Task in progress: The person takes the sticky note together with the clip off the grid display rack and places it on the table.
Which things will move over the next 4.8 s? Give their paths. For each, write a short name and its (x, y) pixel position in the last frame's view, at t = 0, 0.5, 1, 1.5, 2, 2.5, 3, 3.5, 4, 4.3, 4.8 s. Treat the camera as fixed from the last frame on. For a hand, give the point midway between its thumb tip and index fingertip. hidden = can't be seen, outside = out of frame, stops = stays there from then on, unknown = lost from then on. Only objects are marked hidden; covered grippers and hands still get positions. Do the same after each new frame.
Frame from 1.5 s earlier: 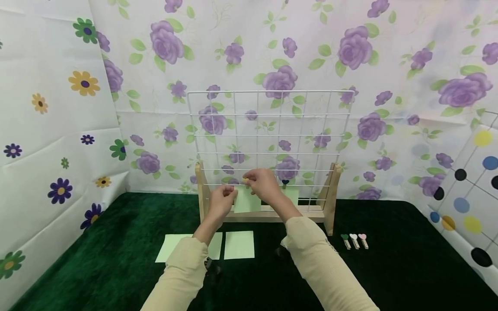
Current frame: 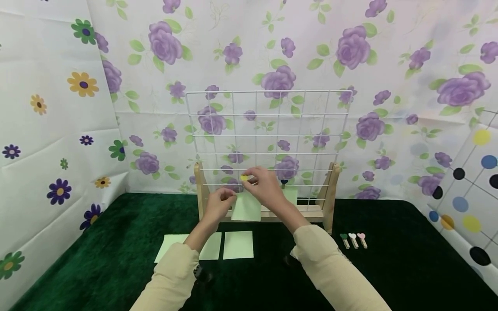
light green sticky note: (247, 206) (255, 214) (257, 230) (262, 238) (269, 243) stops
yellow heart wooden clip: (244, 181) (252, 189) (264, 199) (285, 210) (309, 215) (340, 221) (360, 226) (370, 234) (371, 240) stops
left hand: (234, 195) (239, 201) (242, 216) (246, 223) (254, 229) (254, 229) (254, 230) (251, 227) (249, 225) (247, 224) (242, 221)
right hand: (240, 179) (247, 186) (259, 196) (279, 207) (303, 211) (331, 215) (352, 220) (361, 227) (363, 232) (363, 232) (363, 219)

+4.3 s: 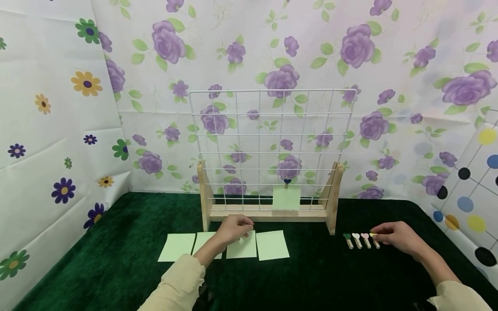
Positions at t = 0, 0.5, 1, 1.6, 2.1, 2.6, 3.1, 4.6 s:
left hand: (250, 224) (245, 220) (246, 210) (260, 202) (267, 198) (271, 193) stops
right hand: (367, 232) (366, 219) (351, 206) (320, 198) (302, 187) (286, 179) (283, 176) (280, 181)

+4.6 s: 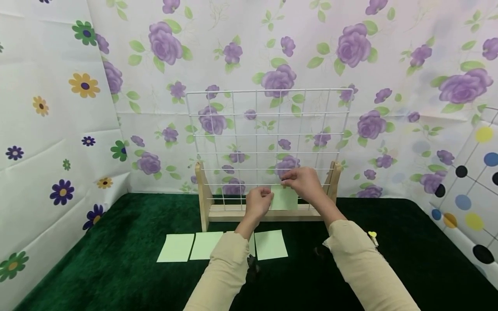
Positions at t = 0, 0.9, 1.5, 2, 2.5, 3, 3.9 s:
light green sticky note: (284, 198) (283, 206) (287, 226) (291, 230) (298, 233) (301, 237) (303, 240)
dark blue heart wooden clip: (284, 182) (288, 185) (298, 194) (318, 209) (341, 222) (365, 224) (383, 236)
left hand: (270, 193) (268, 201) (273, 215) (273, 225) (281, 227) (285, 230) (284, 230)
right hand: (278, 181) (281, 183) (293, 190) (310, 205) (332, 214) (355, 217) (373, 227)

